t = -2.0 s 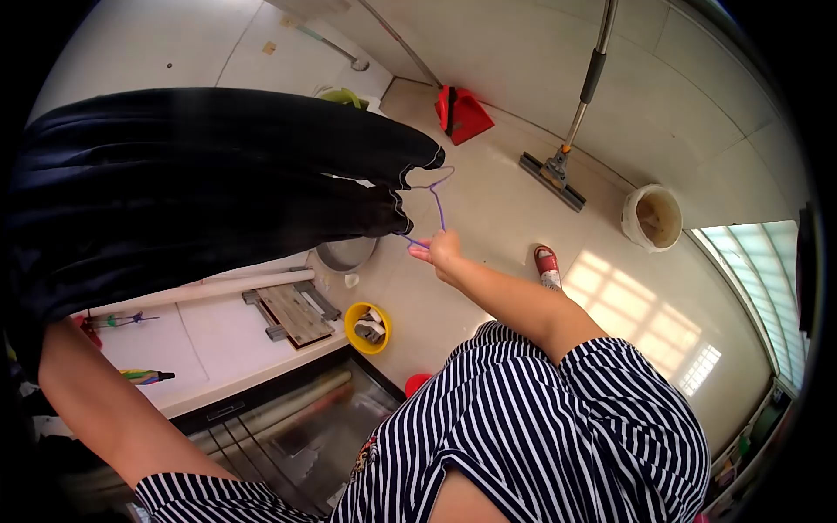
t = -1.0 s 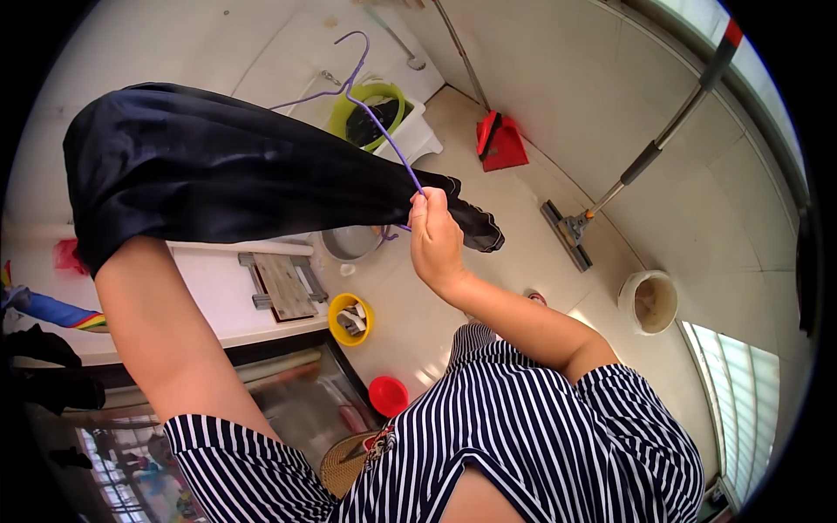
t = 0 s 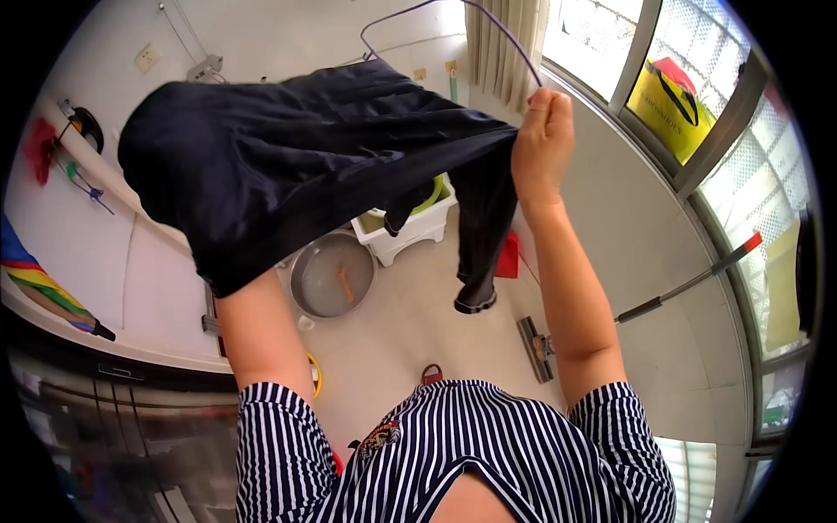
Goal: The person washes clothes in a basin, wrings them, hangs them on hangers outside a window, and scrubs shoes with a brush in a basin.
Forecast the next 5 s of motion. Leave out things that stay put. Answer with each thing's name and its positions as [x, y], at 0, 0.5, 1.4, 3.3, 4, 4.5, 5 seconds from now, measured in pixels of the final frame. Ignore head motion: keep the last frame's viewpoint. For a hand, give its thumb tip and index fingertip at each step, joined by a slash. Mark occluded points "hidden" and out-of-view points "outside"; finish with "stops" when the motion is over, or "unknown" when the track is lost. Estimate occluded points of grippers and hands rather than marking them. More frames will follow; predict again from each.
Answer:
black satin pants: [327, 150] [447, 114] [555, 98] hidden hidden hidden hidden
purple wire hanger: [451, 26] outside outside hidden hidden hidden hidden
left hand: [249, 101]/[246, 84] [379, 271]/[383, 271] [492, 28]/[488, 33] unknown
right hand: [542, 90]/[534, 105] [617, 1]/[600, 12] [715, 91]/[704, 97] unknown

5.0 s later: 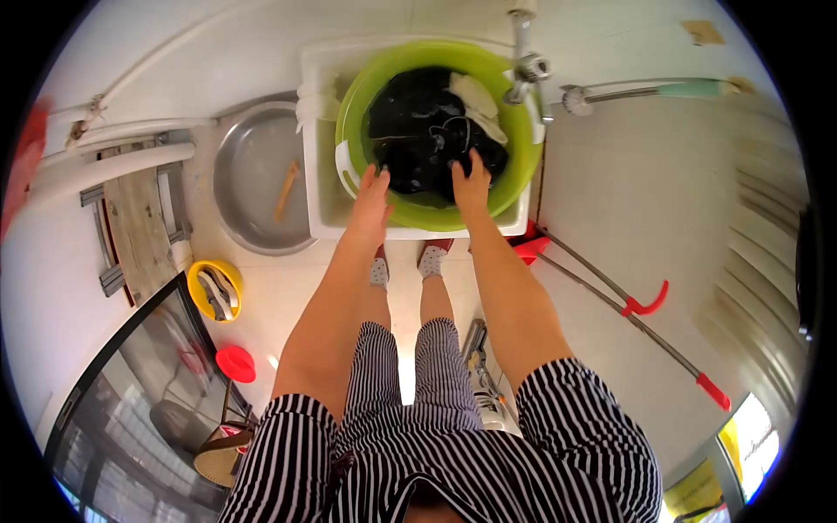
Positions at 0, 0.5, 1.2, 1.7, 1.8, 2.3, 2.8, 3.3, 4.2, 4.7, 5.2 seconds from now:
black satin shirt with white piping: [421, 135] [427, 125] [423, 121] [427, 110] [427, 111] [411, 127] [428, 124] [404, 121] [407, 114] [408, 116] [428, 102]
left hand: [389, 171]/[375, 167] [388, 135]/[399, 143] [415, 150]/[423, 150] [397, 125]/[419, 132] [395, 116]/[423, 124] [390, 146]/[404, 142] [401, 138]/[397, 148] [400, 110]/[421, 113] [393, 110]/[420, 114] [392, 120]/[401, 116] [410, 124]/[398, 123]
right hand: [450, 161]/[470, 147] [419, 158]/[420, 148] [432, 125]/[448, 109] [418, 143]/[423, 137] [427, 122]/[428, 129] [411, 133]/[421, 133] [414, 154]/[414, 140] [387, 150]/[398, 145] [415, 102]/[429, 106] [427, 115]/[433, 99] [424, 130]/[426, 113]

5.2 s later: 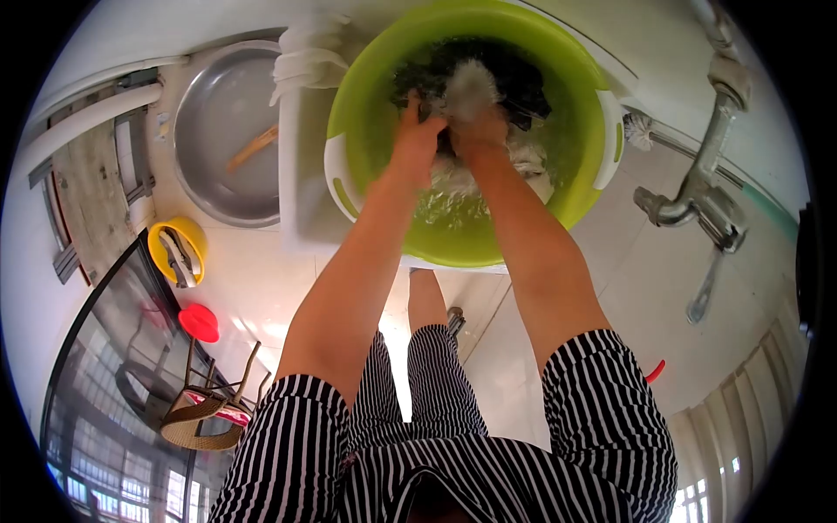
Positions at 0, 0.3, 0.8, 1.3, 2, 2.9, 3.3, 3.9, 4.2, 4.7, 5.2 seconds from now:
black satin shirt with white piping: [477, 85] [472, 106] [485, 180] [491, 205] [461, 210] [501, 170] [502, 171] [483, 197] [493, 186] [519, 175] [545, 211]
left hand: [446, 111]/[425, 100] [417, 121]/[426, 126] [435, 181]/[460, 178] [478, 182]/[505, 194] [429, 140]/[475, 150] [498, 113]/[498, 120] [515, 119]/[513, 97] [437, 118]/[458, 117] [425, 123]/[453, 115] [516, 154]/[515, 122] [539, 219]/[563, 137]
right hand: [455, 114]/[463, 91] [489, 114]/[502, 114] [563, 134]/[552, 123] [543, 157]/[500, 150] [500, 160]/[471, 157] [529, 128]/[517, 128] [523, 129]/[508, 131] [533, 143]/[528, 102] [511, 226]/[537, 172] [560, 162]/[537, 151] [575, 171]/[534, 145]

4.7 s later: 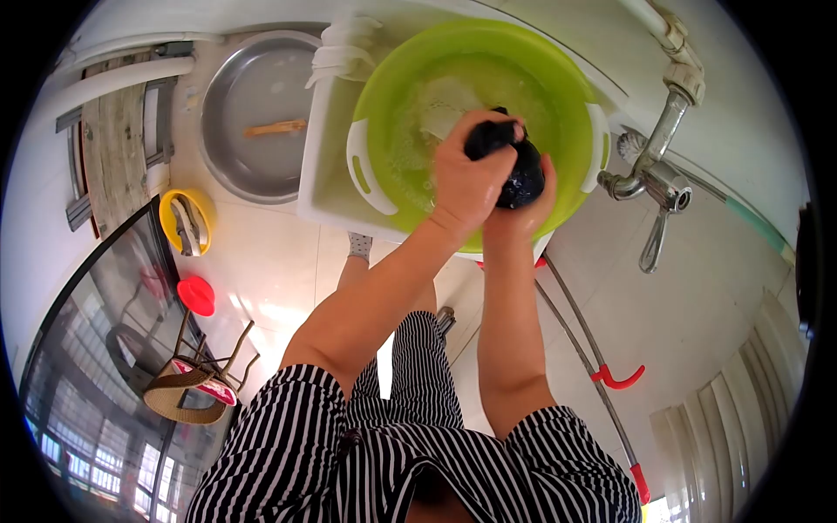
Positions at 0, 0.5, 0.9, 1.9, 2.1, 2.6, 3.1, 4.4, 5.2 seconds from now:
black satin shirt with white piping: [510, 165] [529, 193] [523, 253] [484, 269] [482, 286] [489, 327] [512, 328] outside outside
left hand: [507, 144]/[508, 118] [521, 195]/[542, 129] [514, 309]/[543, 303] [490, 325]/[490, 319] [489, 341]/[491, 333] [515, 376]/[515, 362] [546, 367]/[539, 353] outside outside
right hand: [548, 160]/[528, 149] [559, 166]/[525, 141] [516, 173]/[486, 187] [464, 226]/[449, 233] [463, 239]/[449, 250] [479, 274]/[458, 284] [542, 269]/[496, 266] outside outside

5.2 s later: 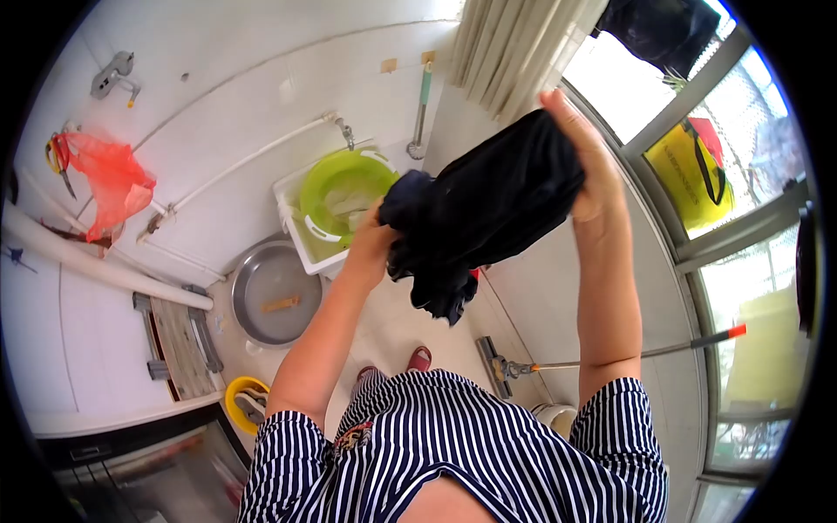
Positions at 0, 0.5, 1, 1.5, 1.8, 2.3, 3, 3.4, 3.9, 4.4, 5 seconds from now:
black satin shirt with white piping: [477, 209] [498, 215] [568, 264] [631, 319] [620, 322] [606, 275] [615, 355] [620, 388] [633, 363] [633, 330] [528, 369]
left hand: [413, 222]/[414, 198] [339, 221]/[350, 234] [388, 232]/[394, 244] [562, 286]/[567, 256] [530, 122]/[555, 134] [581, 1]/[601, 36] [570, 49]/[539, 54] [488, 447]/[550, 334] [563, 389]/[578, 367] [572, 324]/[584, 306] [604, 227]/[603, 248]
right hand: [554, 92]/[538, 99] [727, 73]/[709, 55] unknown

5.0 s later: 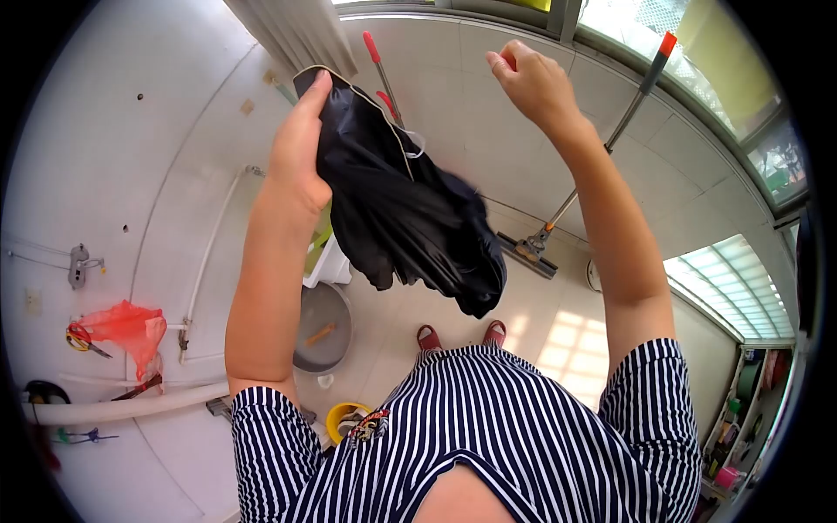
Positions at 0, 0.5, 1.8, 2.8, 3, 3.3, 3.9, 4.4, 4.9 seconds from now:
black satin shirt with white piping: [399, 209] [269, 235] [332, 219] [356, 231] [369, 197] [367, 203] [413, 187] [442, 200] [485, 257]
left hand: [326, 73]/[354, 82] [178, 123]/[213, 119] [275, 134]/[317, 150] [251, 167]/[272, 188] [254, 150]/[275, 168] [219, 136]/[247, 139] [341, 104]/[384, 100] [377, 134]/[382, 157] [466, 153]/[480, 176]
right hand: [482, 71]/[505, 82] [373, 283]/[366, 255] [391, 192]/[392, 186] [430, 108]/[434, 117] [455, 94]/[455, 103] [538, 162]/[518, 126] [386, 185]/[405, 133] [433, 105]/[435, 94] [539, 116]/[525, 36]

